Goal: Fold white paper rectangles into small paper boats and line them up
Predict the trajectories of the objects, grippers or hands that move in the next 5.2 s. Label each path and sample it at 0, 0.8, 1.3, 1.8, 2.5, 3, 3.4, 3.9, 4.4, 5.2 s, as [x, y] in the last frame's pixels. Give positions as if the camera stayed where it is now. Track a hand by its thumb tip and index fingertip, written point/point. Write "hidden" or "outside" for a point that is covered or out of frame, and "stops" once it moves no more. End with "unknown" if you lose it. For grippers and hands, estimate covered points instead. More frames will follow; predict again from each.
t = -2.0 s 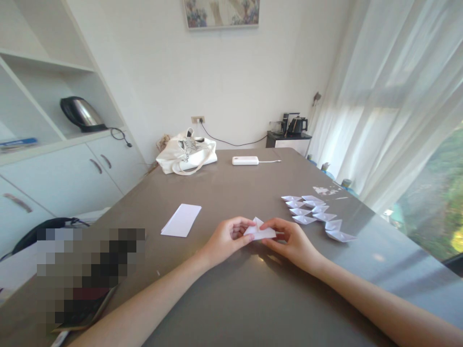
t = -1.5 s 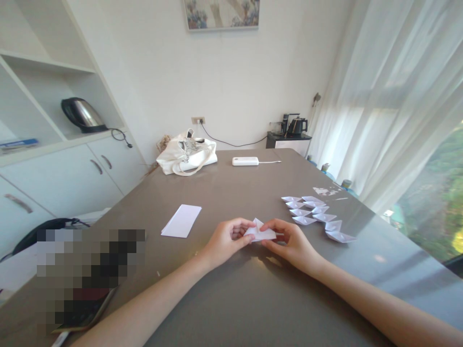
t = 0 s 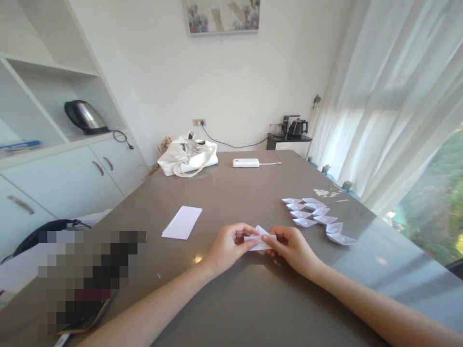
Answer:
partly folded white paper boat: [259, 239] [259, 238] [260, 234] [259, 232] [259, 250] [259, 244] stops
left hand: [261, 242]/[260, 236] [262, 241]/[259, 246] [259, 234]/[252, 245] [255, 232]/[251, 242] [257, 252]/[255, 255] [254, 244]/[254, 249] [253, 244]/[255, 241] [259, 251]/[255, 251] [255, 244]/[255, 245] [255, 237]/[261, 243]
right hand: [263, 237]/[270, 250] [260, 241]/[261, 250] [264, 234]/[264, 242] [265, 232]/[265, 241] [264, 252]/[260, 254] [264, 245]/[266, 246] [265, 245]/[264, 244] [265, 244]/[264, 248] [263, 242]/[262, 244] [262, 235]/[261, 244]

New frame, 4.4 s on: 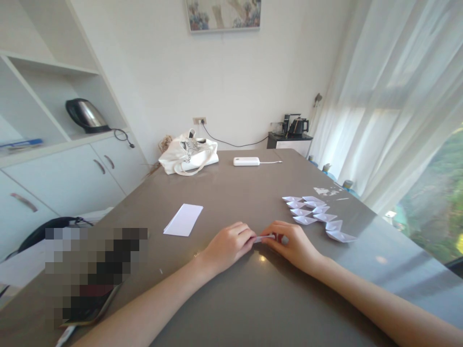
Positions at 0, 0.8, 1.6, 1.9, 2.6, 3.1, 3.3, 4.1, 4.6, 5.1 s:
left hand: [255, 240]/[255, 242] [255, 234]/[261, 240] [257, 235]/[259, 244] [256, 234]/[258, 242] [257, 234]/[259, 243] [260, 237]/[259, 245] [260, 236]/[258, 247] [256, 232]/[258, 244] stops
right hand: [263, 239]/[262, 241] [262, 232]/[261, 241] [263, 232]/[261, 241] [264, 229]/[261, 239] [264, 226]/[264, 238] [262, 231]/[262, 243] [261, 234]/[261, 246] [265, 229]/[264, 243] stops

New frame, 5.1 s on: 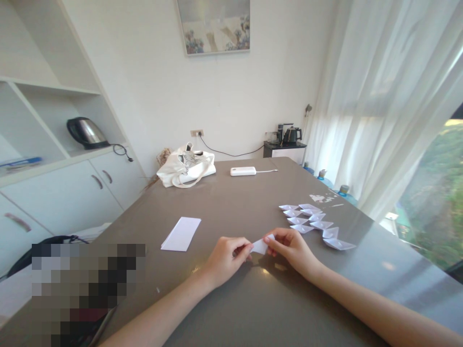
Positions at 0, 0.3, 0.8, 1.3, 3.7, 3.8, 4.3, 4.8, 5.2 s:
left hand: [253, 245]/[253, 259] [255, 246]/[255, 253] [256, 249]/[258, 255] [257, 248]/[258, 255] [258, 251]/[259, 242] [260, 249]/[259, 238] [257, 250]/[256, 255] [257, 248]/[256, 250] [262, 255]/[260, 251]
right hand: [264, 239]/[263, 247] [263, 240]/[262, 251] [264, 241]/[261, 254] [262, 241]/[263, 250] [264, 239]/[263, 246] [265, 239]/[263, 247] [263, 242]/[263, 253] [259, 250]/[261, 251] [259, 250]/[263, 250]

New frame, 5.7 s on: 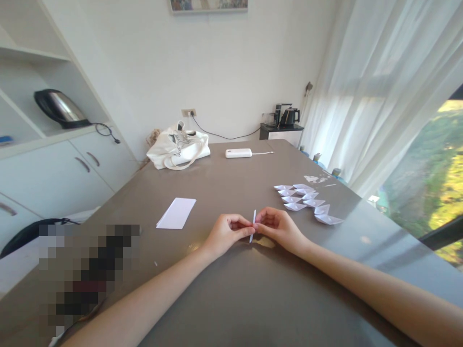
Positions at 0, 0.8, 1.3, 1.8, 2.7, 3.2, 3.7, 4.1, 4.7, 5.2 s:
partly folded white paper boat: [253, 226] [253, 226] [256, 224] [258, 220] [260, 223] [257, 229] [259, 235] [256, 236] stops
left hand: [257, 231]/[253, 229] [258, 232]/[252, 227] [258, 231]/[253, 219] [255, 228]/[254, 218] [257, 232]/[256, 230] [254, 225]/[256, 223] [257, 233]/[257, 235] [257, 228]/[257, 231] [257, 224]/[254, 224] [257, 222]/[253, 230]
right hand: [254, 227]/[257, 225] [255, 228]/[256, 224] [256, 226]/[257, 219] [258, 219]/[261, 217] [258, 214]/[259, 226] [257, 220]/[256, 225] [258, 232]/[260, 230] [256, 232]/[259, 229] [254, 228]/[258, 227] [255, 226]/[256, 228]

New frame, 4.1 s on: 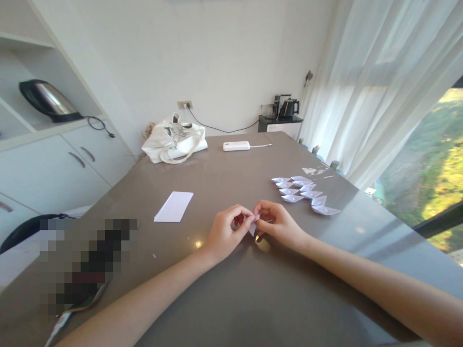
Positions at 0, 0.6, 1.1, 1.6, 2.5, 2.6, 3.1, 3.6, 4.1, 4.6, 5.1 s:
partly folded white paper boat: [253, 227] [251, 225] [251, 225] [251, 223] [253, 219] [255, 215] [252, 212] [258, 219] [251, 211] [249, 220] [252, 223]
left hand: [254, 219]/[254, 222] [254, 215]/[251, 215] [253, 213]/[250, 221] [252, 217]/[249, 222] [252, 216]/[250, 209] [254, 222]/[253, 205] [253, 220]/[248, 207] [253, 221]/[253, 205] [252, 217]/[249, 212] [249, 209]/[253, 212] [252, 215]/[253, 215]
right hand: [253, 223]/[256, 219] [250, 219]/[255, 218] [251, 217]/[253, 219] [253, 214]/[256, 216] [255, 212]/[257, 217] [258, 209]/[258, 212] [258, 209]/[256, 199] [257, 214]/[257, 210] [260, 206]/[259, 207] [254, 214]/[254, 211] [254, 213]/[254, 210]

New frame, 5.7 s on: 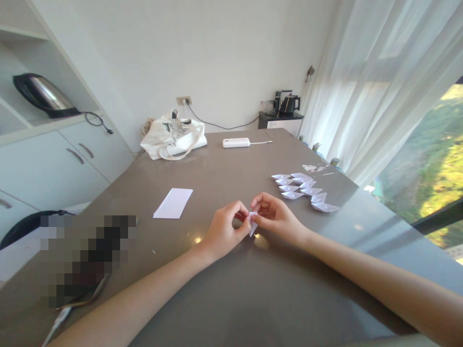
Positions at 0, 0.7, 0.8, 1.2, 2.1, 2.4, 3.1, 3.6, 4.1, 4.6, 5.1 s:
partly folded white paper boat: [252, 224] [251, 222] [253, 223] [250, 221] [252, 218] [252, 219] [251, 220] [256, 220] [251, 217] [249, 216] [252, 213]
left hand: [252, 218]/[249, 222] [252, 211]/[253, 213] [254, 212]/[253, 213] [253, 211]/[249, 217] [252, 212]/[250, 212] [253, 215]/[250, 208] [253, 214]/[251, 214] [257, 217]/[253, 223] [254, 213]/[251, 223] [250, 210]/[246, 219] [250, 208]/[248, 218]
right hand: [250, 218]/[253, 209] [252, 216]/[255, 207] [253, 218]/[257, 207] [254, 209]/[253, 207] [251, 214]/[254, 222] [251, 217]/[254, 210] [251, 216]/[251, 214] [252, 210]/[255, 214] [250, 216]/[255, 224] [248, 218]/[253, 228] [246, 223]/[252, 232]

